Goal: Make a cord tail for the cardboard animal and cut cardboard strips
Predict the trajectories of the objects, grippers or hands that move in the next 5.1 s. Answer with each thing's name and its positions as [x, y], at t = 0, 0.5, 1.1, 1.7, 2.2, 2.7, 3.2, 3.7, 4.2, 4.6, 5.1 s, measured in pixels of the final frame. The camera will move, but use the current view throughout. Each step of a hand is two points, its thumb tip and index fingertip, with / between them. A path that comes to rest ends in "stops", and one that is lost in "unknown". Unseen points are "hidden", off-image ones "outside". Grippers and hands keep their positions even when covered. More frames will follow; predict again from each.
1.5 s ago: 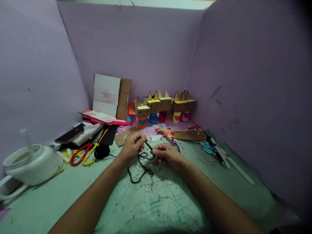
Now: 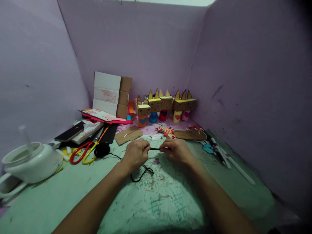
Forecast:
black yarn cord: [154, 149] [154, 149] [152, 153] [153, 150] [153, 148] [153, 150] [156, 150] [153, 158] [151, 151] [150, 151] [152, 144]
left hand: [148, 148]/[149, 152] [146, 149]/[148, 151] [149, 148]/[150, 152] [151, 143]/[150, 150] [151, 146]/[151, 147] [156, 145]/[151, 143] [157, 145]/[153, 141] [157, 153]/[157, 151] [151, 143]/[150, 147] [150, 143]/[151, 147] [152, 137]/[152, 143]
right hand: [162, 149]/[159, 151] [162, 151]/[159, 150] [150, 153]/[147, 143] [153, 149]/[152, 149] [153, 146]/[154, 147] [152, 148]/[154, 149] [155, 146]/[158, 150] [154, 154]/[157, 157] [154, 145]/[150, 144] [151, 147]/[148, 153] [156, 143]/[155, 147]

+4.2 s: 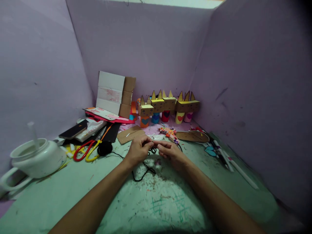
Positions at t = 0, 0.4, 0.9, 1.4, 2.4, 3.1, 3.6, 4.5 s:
black yarn cord: [153, 151] [153, 151] [155, 144] [157, 145] [155, 144] [155, 150] [153, 148] [157, 146]
left hand: [154, 143]/[153, 147] [152, 143]/[154, 147] [155, 137]/[154, 143] [154, 141]/[153, 145] [149, 142]/[150, 147] [152, 146]/[153, 152] [154, 144]/[154, 141] [152, 141]/[152, 143]
right hand: [157, 146]/[152, 144] [154, 147]/[150, 153] [158, 143]/[158, 147] [162, 145]/[160, 144] [163, 146]/[158, 143] [152, 152]/[148, 144] [156, 148]/[154, 147] [158, 143]/[159, 148]

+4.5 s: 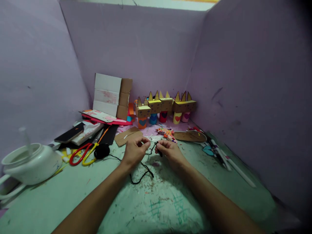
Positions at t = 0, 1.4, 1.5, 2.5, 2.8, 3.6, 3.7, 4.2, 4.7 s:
black yarn cord: [155, 148] [156, 147] [156, 147] [156, 152] [155, 153] [154, 162] [153, 162] [153, 162] [152, 154]
left hand: [150, 143]/[149, 144] [156, 149]/[154, 148] [157, 150]/[154, 148] [158, 152]/[153, 146] [157, 154]/[153, 148] [160, 154]/[157, 152] [161, 155]/[157, 152] [159, 153]/[155, 154] [155, 147]/[150, 149]
right hand: [156, 144]/[157, 149] [155, 144]/[157, 146] [155, 144]/[157, 145] [155, 150]/[156, 153] [156, 151]/[156, 155] [156, 155]/[154, 159] [156, 156]/[154, 159] [157, 155]/[156, 159] [155, 148]/[151, 154]

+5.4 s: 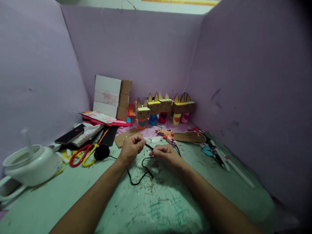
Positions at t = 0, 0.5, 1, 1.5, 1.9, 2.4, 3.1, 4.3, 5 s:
black yarn cord: [149, 148] [151, 147] [153, 147] [154, 149] [155, 151] [155, 152] [151, 154] [154, 163] [155, 156]
left hand: [148, 140]/[143, 143] [151, 138]/[149, 144] [152, 140]/[148, 145] [152, 143]/[149, 148] [151, 149]/[150, 153] [150, 151]/[150, 154] [149, 149]/[147, 153] [157, 156]/[152, 161] [150, 152]/[149, 152]
right hand: [152, 151]/[150, 155] [154, 149]/[153, 150] [157, 148]/[157, 150] [159, 149]/[159, 150] [162, 152]/[161, 155] [160, 153]/[159, 154] [159, 146]/[156, 144] [155, 160]/[153, 163] [155, 155]/[157, 155]

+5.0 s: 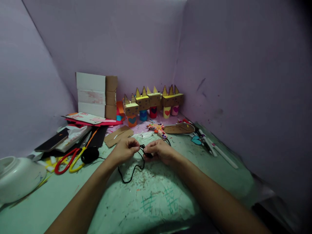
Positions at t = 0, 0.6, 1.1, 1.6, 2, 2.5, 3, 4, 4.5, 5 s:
left hand: [140, 149]/[139, 149] [139, 150]/[142, 145] [138, 152]/[143, 144] [144, 150]/[141, 150] [143, 150]/[140, 147] [143, 144]/[142, 142] [142, 154]/[145, 147] [144, 154]/[146, 153] [141, 150]/[144, 152] [142, 146]/[144, 149]
right hand: [144, 151]/[146, 151] [144, 151]/[146, 154] [143, 154]/[145, 155] [142, 156]/[144, 157] [140, 151]/[141, 156] [140, 151]/[144, 156] [142, 151]/[145, 155] [143, 158]/[145, 160] [143, 154]/[146, 158] [143, 149]/[144, 153]

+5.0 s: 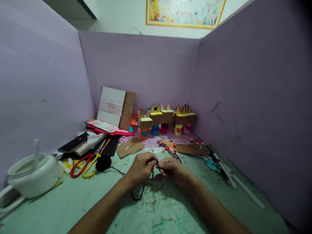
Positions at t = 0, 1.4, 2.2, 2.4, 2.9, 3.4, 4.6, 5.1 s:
black yarn cord: [157, 167] [155, 171] [157, 165] [158, 162] [158, 167] [158, 160] [158, 167] [157, 164]
left hand: [156, 162]/[158, 165] [153, 170]/[157, 171] [154, 165]/[159, 164] [154, 162]/[156, 163] [154, 167]/[156, 171] [155, 166]/[157, 171] [159, 164]/[159, 164] [153, 157]/[153, 161]
right hand: [158, 165]/[157, 169] [156, 172]/[158, 175] [158, 164]/[159, 167] [159, 162]/[159, 164] [157, 166]/[156, 168] [159, 158]/[159, 164] [157, 162]/[159, 168] [158, 157]/[154, 164]

